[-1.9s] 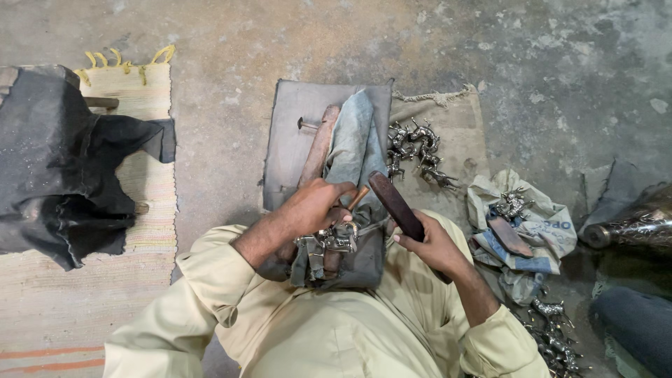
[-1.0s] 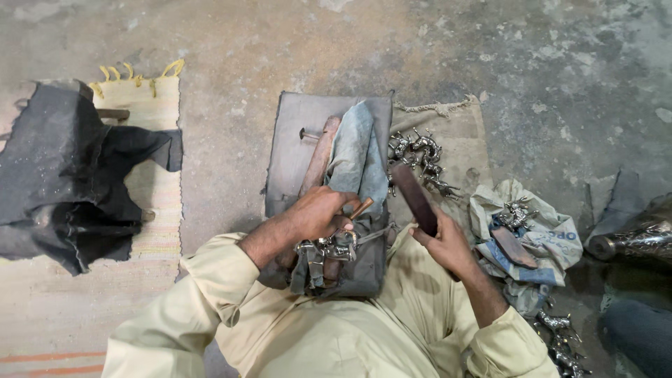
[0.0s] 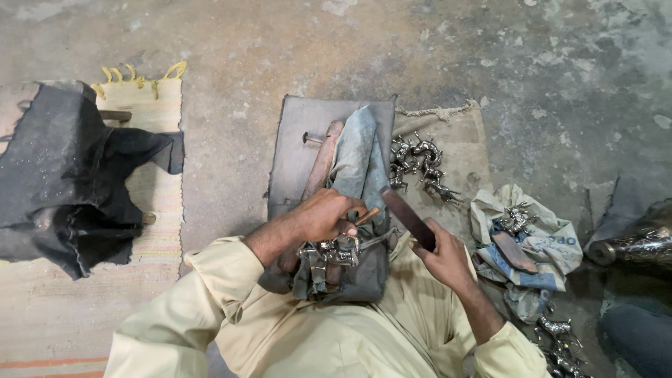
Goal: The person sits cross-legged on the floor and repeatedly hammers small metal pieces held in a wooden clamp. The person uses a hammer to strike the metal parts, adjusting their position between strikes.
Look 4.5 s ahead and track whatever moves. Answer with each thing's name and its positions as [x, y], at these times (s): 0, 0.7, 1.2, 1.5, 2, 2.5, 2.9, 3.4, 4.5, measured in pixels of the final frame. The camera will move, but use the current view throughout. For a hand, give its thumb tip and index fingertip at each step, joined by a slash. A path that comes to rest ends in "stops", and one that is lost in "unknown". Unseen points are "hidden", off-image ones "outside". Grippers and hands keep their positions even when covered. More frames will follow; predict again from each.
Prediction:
dark wooden mallet stick: [422, 233] [433, 234] [426, 241] [422, 232] [439, 229] [416, 240] [424, 216] [435, 192] [437, 203]
small orange-brown chisel: [362, 220] [366, 223] [362, 217] [363, 220] [367, 221] [349, 202] [355, 210] [355, 210] [358, 216]
left hand: [355, 236]/[364, 215] [355, 239]/[367, 220] [356, 234]/[362, 213] [358, 236]/[366, 216] [359, 236]/[369, 217] [348, 220]/[352, 202] [352, 227]/[356, 203] [350, 228]/[355, 205] [351, 230]/[361, 204]
right hand: [414, 246]/[424, 237] [414, 245]/[423, 237] [412, 252]/[421, 238] [414, 243]/[423, 232] [416, 237]/[424, 229] [401, 254]/[404, 244] [405, 226]/[417, 216] [418, 208]/[425, 195] [420, 216]/[428, 207]

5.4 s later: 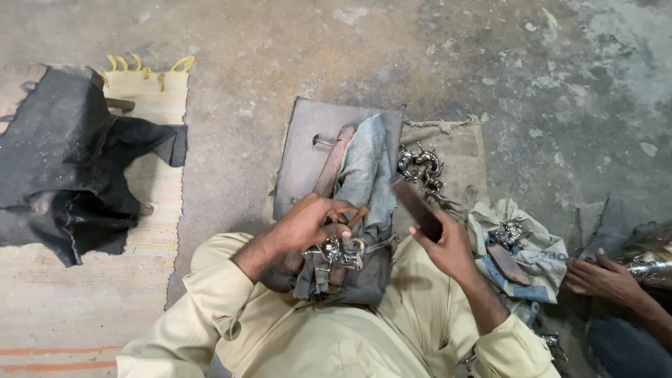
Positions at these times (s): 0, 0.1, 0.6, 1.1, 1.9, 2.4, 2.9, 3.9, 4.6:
dark wooden mallet stick: [427, 222] [435, 209] [418, 211] [427, 209] [435, 209] [434, 206] [434, 225] [436, 259] [436, 250]
small orange-brown chisel: [355, 220] [354, 215] [354, 217] [355, 220] [355, 223] [354, 221] [327, 211] [291, 206] [348, 214]
left hand: [350, 236]/[359, 211] [349, 231]/[355, 207] [349, 232]/[358, 209] [351, 232]/[359, 208] [348, 237]/[357, 212] [349, 236]/[356, 214] [329, 227]/[333, 213] [302, 223]/[300, 203] [347, 233]/[349, 210]
right hand: [412, 230]/[424, 214] [414, 217]/[421, 212] [417, 222]/[422, 207] [429, 221]/[431, 206] [425, 218]/[432, 194] [422, 216]/[432, 200] [416, 237]/[424, 225] [415, 254]/[421, 256] [416, 251]/[422, 241]

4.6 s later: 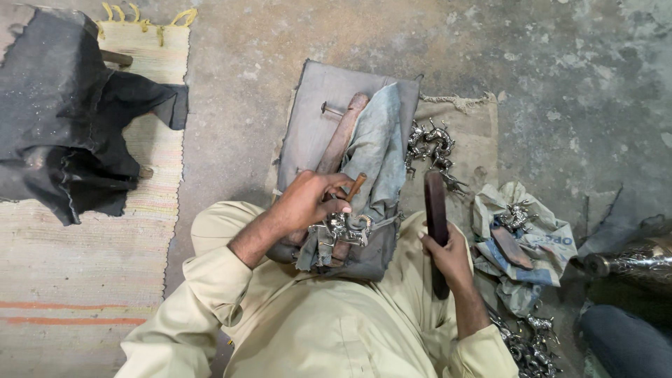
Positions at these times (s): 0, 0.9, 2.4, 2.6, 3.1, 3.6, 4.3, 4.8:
dark wooden mallet stick: [438, 231] [412, 206] [402, 149] [406, 154] [425, 166] [412, 142] [425, 157] [427, 157]
small orange-brown chisel: [353, 190] [328, 203] [334, 203] [336, 201] [338, 204] [338, 203] [344, 201] [347, 200]
left hand: [350, 209]/[354, 185] [340, 213]/[325, 201] [342, 212]/[329, 200] [343, 213]/[331, 203] [345, 213]/[335, 198] [346, 213]/[334, 201] [350, 214]/[338, 198] [353, 217]/[343, 197]
right hand: [417, 231]/[424, 222] [397, 224]/[400, 205] [407, 168]/[406, 144] [411, 172]/[407, 145] [426, 175]/[411, 156] [408, 160]/[415, 143] [429, 164]/[408, 148] [427, 169]/[408, 144]

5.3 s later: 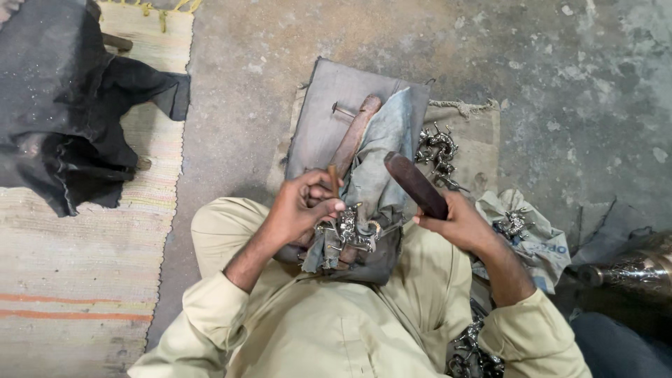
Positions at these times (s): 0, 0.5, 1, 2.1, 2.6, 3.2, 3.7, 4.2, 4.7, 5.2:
dark wooden mallet stick: [430, 201] [424, 251] [439, 225] [436, 232] [436, 235] [433, 240] [425, 243] [441, 223] [432, 226] [458, 211]
small orange-brown chisel: [335, 184] [367, 220] [364, 220] [366, 221] [367, 222] [369, 224] [365, 214] stops
left hand: [340, 205]/[341, 186] [359, 233]/[370, 209] [358, 233]/[364, 213] [359, 232]/[369, 211] [359, 235]/[371, 214] [357, 239]/[373, 218] [356, 229]/[366, 210] stops
right hand: [411, 221]/[416, 215] [406, 263]/[408, 248] [436, 232]/[442, 214] [434, 238]/[438, 222] [431, 242]/[440, 228] [431, 245]/[437, 230] [427, 256]/[431, 236] [429, 229]/[441, 219] [433, 237]/[434, 220] [432, 220]/[444, 213]

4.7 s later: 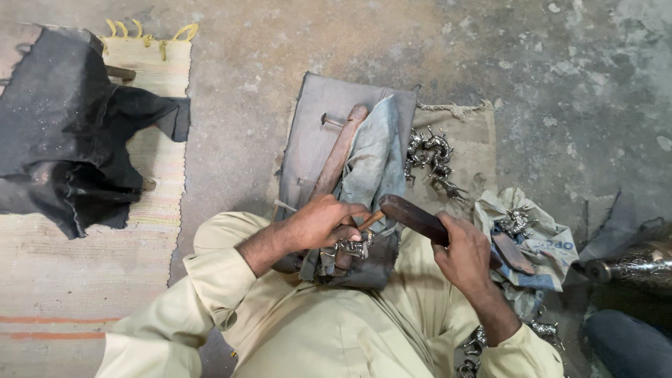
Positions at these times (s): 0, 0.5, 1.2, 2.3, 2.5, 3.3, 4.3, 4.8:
dark wooden mallet stick: [436, 230] [460, 213] [437, 232] [433, 246] [436, 255] [425, 267] [451, 274] [437, 276]
small orange-brown chisel: [368, 223] [367, 222] [367, 227] [370, 228] [366, 203] [373, 233] [376, 235] [377, 240]
left hand: [361, 236]/[368, 214] [358, 237]/[366, 216] [359, 241]/[369, 218] [359, 242]/[374, 220] [359, 225]/[365, 201] [361, 245]/[376, 225] [362, 248]/[381, 229] [363, 249]/[383, 234]
right hand: [437, 241]/[437, 224] [435, 223]/[446, 216] [435, 239]/[436, 220] [430, 256]/[436, 242] [414, 267]/[423, 250] [418, 279]/[430, 253] [431, 278]/[450, 260] [432, 291]/[442, 264]

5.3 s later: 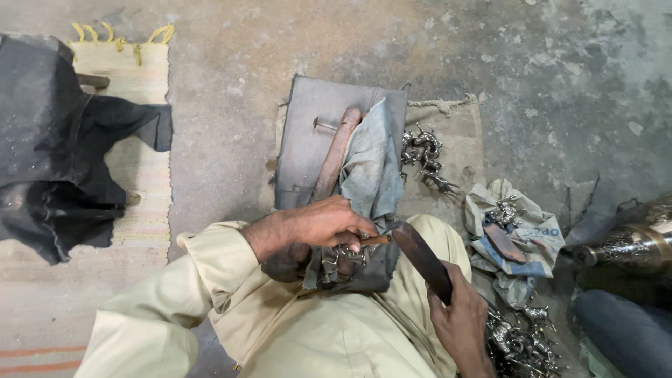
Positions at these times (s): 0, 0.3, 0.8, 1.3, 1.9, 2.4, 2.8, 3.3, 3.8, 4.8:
dark wooden mallet stick: [438, 277] [464, 278] [468, 274] [437, 270] [436, 270] [409, 272] [405, 267] [409, 257] [422, 211] [436, 204]
small orange-brown chisel: [372, 242] [374, 242] [374, 237] [372, 238] [352, 197] [355, 213] [328, 199] [353, 215] [352, 211] [360, 213]
left hand: [360, 253]/[380, 236] [360, 252]/[380, 238] [360, 249]/[377, 230] [359, 247]/[376, 229] [352, 214]/[356, 192] [353, 230]/[354, 206] [334, 219]/[332, 200] [353, 233]/[351, 210] [351, 229]/[347, 209] [356, 233]/[358, 211]
right hand: [430, 290]/[441, 263] [442, 279]/[467, 257] [443, 275]/[460, 265] [433, 281]/[442, 256] [423, 284]/[433, 262] [393, 287]/[397, 270] [389, 279]/[392, 265] [391, 271]/[394, 262] [409, 223]/[419, 207] [433, 221]/[437, 201]

